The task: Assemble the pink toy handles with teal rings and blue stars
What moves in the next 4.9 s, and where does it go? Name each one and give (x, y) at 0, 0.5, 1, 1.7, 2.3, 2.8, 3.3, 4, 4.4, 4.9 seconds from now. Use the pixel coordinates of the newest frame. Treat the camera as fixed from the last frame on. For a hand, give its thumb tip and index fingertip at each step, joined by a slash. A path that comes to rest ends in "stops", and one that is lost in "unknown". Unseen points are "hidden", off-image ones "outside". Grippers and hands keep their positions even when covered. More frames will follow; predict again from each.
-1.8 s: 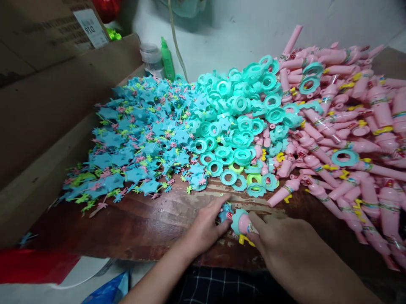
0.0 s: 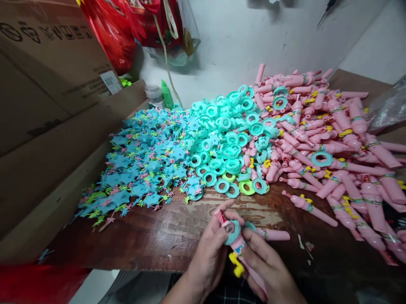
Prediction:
pink toy handle: (243, 253) (229, 227) (238, 232) (247, 237) (230, 226) (251, 223) (259, 223) stops
pink toy handle: (311, 209) (311, 209) (311, 209) (311, 209) (311, 209) (311, 209) (304, 204) (243, 259) (224, 249) (232, 240)
teal ring: (232, 233) (218, 216) (226, 220) (230, 226) (216, 217) (233, 215) (244, 213) stops
teal ring: (210, 178) (210, 178) (210, 178) (210, 178) (210, 178) (210, 178) (203, 179) (234, 237) (212, 236) (219, 224)
blue star topper: (193, 187) (193, 187) (202, 203) (212, 215) (208, 211) (212, 204) (223, 209) stops
left hand: (235, 227)/(234, 204) (191, 187)/(201, 175) (205, 207)/(202, 192) (216, 224)/(218, 203) (215, 224)/(217, 202) (212, 209)/(212, 191) (207, 183)/(204, 170) (224, 228)/(227, 199) (192, 195)/(192, 174) (193, 201)/(194, 180)
right hand: (240, 246)/(232, 233) (224, 229)/(222, 222) (235, 234)/(231, 227) (245, 246)/(240, 230) (240, 239)/(234, 235) (251, 231)/(248, 215) (310, 208)/(308, 197) (242, 240)/(221, 253) (217, 244)/(216, 253) (226, 232)/(221, 243)

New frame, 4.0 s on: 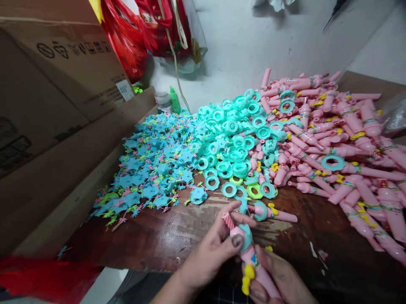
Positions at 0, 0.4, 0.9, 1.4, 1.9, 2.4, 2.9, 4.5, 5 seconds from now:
pink toy handle: (254, 262) (233, 251) (242, 242) (250, 243) (253, 236) (261, 239) (262, 247) (272, 241) hidden
teal ring: (254, 215) (254, 215) (254, 215) (254, 215) (254, 215) (254, 215) (254, 215) (257, 224) hidden
teal ring: (244, 239) (221, 239) (228, 227) (238, 236) (242, 229) (249, 232) (248, 240) (266, 247) hidden
blue star topper: (235, 210) (235, 210) (235, 210) (235, 210) (235, 210) (235, 210) (235, 210) (247, 219) hidden
blue star topper: (198, 195) (198, 192) (201, 197) (217, 218) (218, 229) (226, 244) (226, 225) (242, 250) hidden
left hand: (235, 230)/(236, 201) (200, 197)/(200, 176) (202, 202)/(203, 182) (216, 226)/(221, 206) (218, 228)/(206, 200) (229, 243)/(224, 214) (228, 229)/(228, 208) (238, 186)/(244, 183) (263, 199)/(263, 192)
right hand: (253, 243)/(231, 256) (227, 246)/(225, 256) (236, 235)/(230, 246) (244, 247)/(242, 241) (250, 240)/(247, 230) (255, 242)/(252, 233) (258, 252)/(254, 237) (279, 233)/(263, 213) unknown

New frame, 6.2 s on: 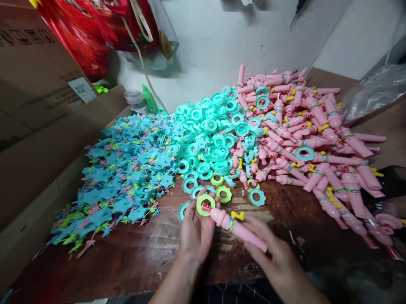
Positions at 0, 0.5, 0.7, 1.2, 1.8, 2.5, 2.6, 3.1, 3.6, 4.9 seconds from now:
pink toy handle: (236, 227) (218, 253) (225, 250) (247, 244) (249, 247) (234, 234) (225, 227) (263, 224) stops
pink toy handle: hidden hidden hidden hidden hidden hidden hidden hidden (264, 173) (234, 229)
lime green ring: (206, 204) (208, 228) (213, 236) (232, 232) (235, 236) (223, 226) (217, 222) (248, 216) stops
lime green ring: (223, 194) (223, 194) (223, 194) (223, 194) (223, 194) (223, 194) (223, 194) (223, 194) (220, 197) (218, 215)
blue star topper: hidden hidden (136, 193) (212, 224) (215, 225) (210, 220) (209, 220) (231, 206) stops
left hand: (196, 198)/(203, 188) (192, 201)/(189, 188) (150, 193)/(151, 178) (218, 226)/(215, 203) (221, 230)/(224, 210) (221, 230)/(224, 211) (221, 229)/(224, 208) (214, 204)/(220, 193) (226, 202)/(223, 195) (160, 156)/(161, 142)
right hand: (249, 245)/(243, 221) (229, 248)/(219, 263) (225, 257)/(227, 261) (250, 251)/(243, 232) (253, 257)/(246, 233) (254, 252)/(237, 230) (248, 243)/(232, 232) (268, 205)/(261, 195) (268, 175)/(260, 166) (229, 220)/(224, 223)

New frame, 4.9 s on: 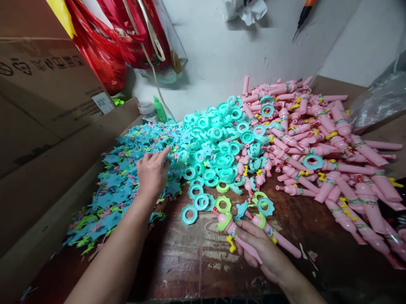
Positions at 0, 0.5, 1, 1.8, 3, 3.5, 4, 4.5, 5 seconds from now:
pink toy handle: (241, 239) (244, 252) (248, 253) (256, 251) (257, 254) (261, 253) (263, 253) (257, 247) (240, 228)
lime green ring: (225, 223) (228, 236) (233, 238) (241, 239) (242, 243) (245, 242) (246, 242) (239, 235) (227, 221)
blue star topper: hidden (169, 192) (161, 189) (185, 202) (218, 234) (224, 234) (226, 227) stops
teal ring: (189, 215) (189, 215) (180, 204) hidden (158, 219) stops
left hand: (170, 162)/(171, 150) (179, 193)/(164, 176) (163, 193)/(148, 177) (177, 197)/(179, 186) (221, 237)/(217, 210) (218, 239)/(220, 224) (223, 232)/(226, 215) stops
right hand: (236, 229)/(231, 232) (238, 244)/(233, 245) (245, 247)/(240, 249) (251, 254)/(248, 247) (253, 260)/(249, 250) (258, 257)/(254, 242) (260, 261)/(256, 241) (254, 254)/(250, 238) (244, 231)/(246, 235)

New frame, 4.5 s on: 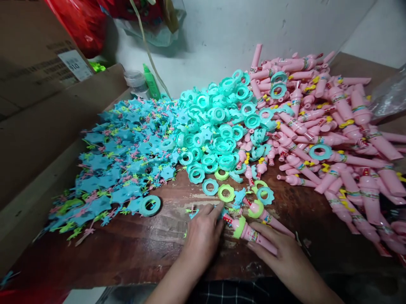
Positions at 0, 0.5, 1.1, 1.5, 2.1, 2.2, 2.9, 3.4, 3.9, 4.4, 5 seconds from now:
pink toy handle: (255, 236) (240, 219) (258, 222) (267, 230) stops
pink toy handle: (298, 181) (298, 181) (298, 181) (291, 181) (253, 209) (252, 208) (238, 245) (242, 242) (248, 246) (246, 247) (244, 240)
lime green ring: (239, 227) (229, 215) (249, 217) (250, 224) stops
lime green ring: (226, 193) (226, 193) (226, 193) (228, 191) (218, 193) (208, 189) (230, 229) (227, 227) (233, 241) (230, 240) (228, 236)
blue star topper: (221, 215) (222, 215) (224, 204) (230, 207) stops
blue star topper: (192, 215) (192, 215) (192, 215) (192, 215) (192, 215) (192, 215) (200, 222) (205, 226) (211, 225) stops
left hand: (219, 221)/(225, 203) (220, 219)/(226, 203) (212, 202)/(216, 198) (227, 198)/(226, 197) (219, 199)/(221, 177) (211, 188)/(210, 170) (229, 219)/(227, 191) (208, 241)/(213, 225) (213, 228)/(217, 210) (214, 231)/(215, 209) (217, 237)/(214, 209)
right hand: (251, 242)/(246, 225) (243, 221)/(244, 224) (259, 225)/(257, 206) (295, 183)/(293, 176) (252, 215)/(248, 195) (252, 212)/(248, 196) (235, 230)/(224, 234) (233, 232)/(232, 243) (240, 250)/(236, 243) (242, 253)/(234, 235) (247, 252)/(236, 232)

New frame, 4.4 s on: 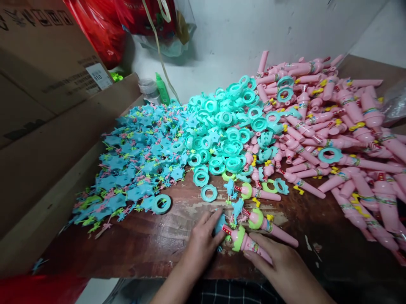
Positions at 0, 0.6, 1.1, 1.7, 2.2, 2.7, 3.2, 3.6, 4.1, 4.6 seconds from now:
pink toy handle: (254, 247) (252, 240) (266, 241) hidden hidden hidden hidden hidden hidden hidden
pink toy handle: (306, 185) (306, 185) (306, 185) (306, 185) (306, 185) (297, 181) (253, 233) (251, 243) (254, 248) (262, 240)
lime green ring: (256, 219) (256, 219) (266, 223) hidden hidden hidden hidden hidden hidden hidden
lime green ring: (239, 238) (237, 234) (264, 248) hidden hidden hidden hidden hidden hidden hidden
lime green ring: hidden hidden hidden (226, 176) (227, 185) (228, 195) (229, 206) (234, 222) (236, 225) (247, 228)
blue star topper: (219, 225) (219, 224) (250, 266) hidden hidden hidden hidden hidden hidden hidden
blue star topper: hidden hidden hidden hidden hidden hidden hidden hidden (155, 160) (223, 215)
left hand: (222, 229)/(222, 209) (225, 235)/(223, 208) (234, 192)/(234, 181) (229, 184)/(228, 181) (238, 214)/(240, 211) (236, 206)/(239, 195) (227, 193)/(228, 187) (223, 199)/(218, 183) (168, 164)/(160, 153) (223, 239)/(233, 228)
right hand: (250, 252)/(242, 234) (256, 251)/(244, 231) (264, 219)/(255, 193) unknown

